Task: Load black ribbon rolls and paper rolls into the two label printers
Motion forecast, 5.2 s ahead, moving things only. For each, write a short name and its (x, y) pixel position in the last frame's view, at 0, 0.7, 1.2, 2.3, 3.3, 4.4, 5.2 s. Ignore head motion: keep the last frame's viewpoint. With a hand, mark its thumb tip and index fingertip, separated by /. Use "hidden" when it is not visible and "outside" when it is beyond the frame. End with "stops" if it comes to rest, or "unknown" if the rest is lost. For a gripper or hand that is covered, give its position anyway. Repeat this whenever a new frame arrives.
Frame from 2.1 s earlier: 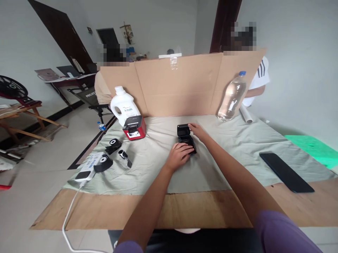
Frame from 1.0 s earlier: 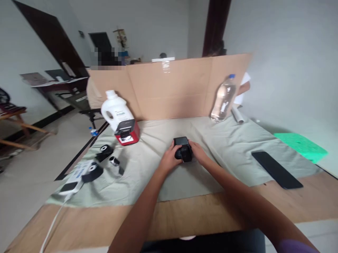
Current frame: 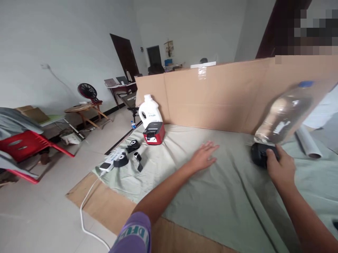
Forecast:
red and black label printer: (154, 134) (156, 133) (173, 132) (195, 160) (195, 161) (198, 154) (195, 156)
small black roll with white core: hidden hidden hidden hidden (192, 164) (144, 141) hidden
left hand: (218, 160)/(221, 147) (147, 134)/(148, 134) (161, 135)/(163, 131) (180, 166)/(183, 159) (178, 160)/(183, 160) (181, 162)/(187, 160) (181, 162)/(186, 158)
right hand: (270, 153)/(274, 143) (151, 142)/(162, 129) (168, 141)/(177, 126) (194, 176)/(208, 158) (207, 155)/(200, 152) (142, 144)/(142, 141) (132, 151)/(134, 150)

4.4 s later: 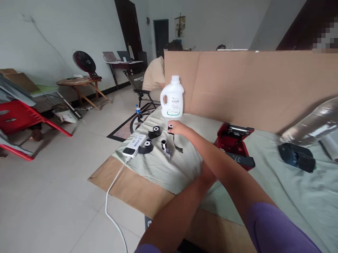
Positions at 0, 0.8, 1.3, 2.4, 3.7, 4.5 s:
red and black label printer: (234, 148) (232, 150) (234, 151) (240, 157) stops
black ribbon roll with wide core: (165, 146) (165, 146) (163, 138) (239, 142) (228, 147) hidden
left hand: (220, 155)/(225, 154) (223, 155)/(227, 152) (222, 156)/(225, 152) (226, 157)/(220, 149) (237, 170)/(239, 159) (235, 168)/(236, 158)
right hand: (169, 132)/(168, 129) (159, 138)/(160, 138) (167, 137)/(168, 132) (245, 150)/(243, 140) (233, 149)/(225, 146) (250, 147)/(245, 137)

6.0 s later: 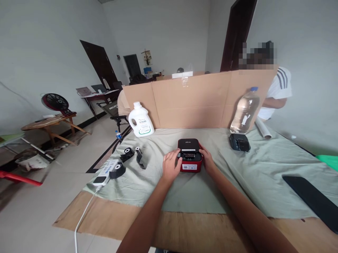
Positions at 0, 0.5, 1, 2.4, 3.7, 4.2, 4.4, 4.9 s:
small black label printer: (239, 143) (239, 143) (239, 143) (236, 140) (194, 154) stops
red and black label printer: (190, 155) (190, 155) (189, 155) (146, 137) stops
left hand: (180, 157)/(181, 150) (180, 158)/(182, 152) (179, 153)/(180, 148) (173, 159)/(174, 151) (192, 175)/(194, 170) (189, 150)/(189, 148) stops

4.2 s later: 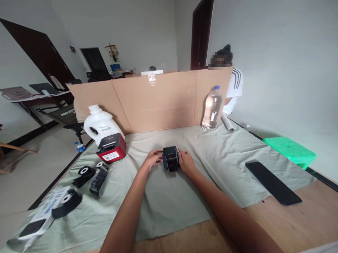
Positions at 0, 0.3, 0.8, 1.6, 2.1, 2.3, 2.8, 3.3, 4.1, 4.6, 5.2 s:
black roll with loose tail: hidden hidden hidden (170, 154) (170, 154) (170, 153) (166, 150) (77, 202) (84, 203) (82, 206) (87, 202)

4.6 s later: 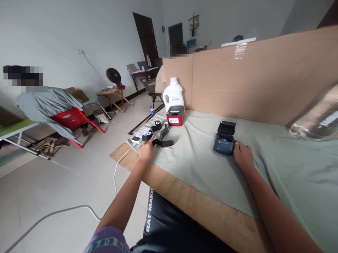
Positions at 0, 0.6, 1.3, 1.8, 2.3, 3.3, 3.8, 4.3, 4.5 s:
small black roll with white core: (166, 125) (166, 125) (166, 125) (201, 133) (217, 140) (223, 137) (224, 136) hidden hidden
left hand: (156, 144)/(153, 136) (154, 144)/(156, 137) (169, 124)/(167, 122) (200, 137)/(200, 128) (219, 150)/(222, 140) (221, 158)/(227, 147) (222, 155)/(228, 147) (223, 155)/(217, 146) (222, 157)/(215, 149)
right hand: (236, 144)/(234, 141) (236, 144)/(233, 141) (236, 144)/(233, 141) (224, 137)/(221, 134) (217, 144)/(215, 139) (229, 136)/(225, 133) (231, 127)/(232, 122) (229, 136)/(227, 133) (226, 137)/(225, 133)

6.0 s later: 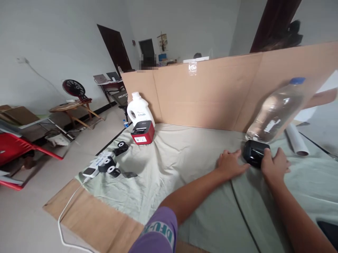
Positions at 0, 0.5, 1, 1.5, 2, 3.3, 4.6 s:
red and black label printer: (143, 133) (143, 133) (148, 133) (193, 164) (192, 167) (191, 168) (187, 168)
left hand: (253, 167)/(242, 152) (134, 130)/(130, 128) (140, 132)/(143, 129) (178, 168)/(178, 156) (178, 171)/(180, 163) (178, 170)/(180, 166) (179, 170)/(180, 166)
right hand: (267, 149)/(279, 144) (169, 146)/(168, 141) (146, 142)/(158, 125) (190, 181)/(210, 161) (191, 183)/(208, 162) (203, 161)/(201, 155) (196, 161)/(192, 161)

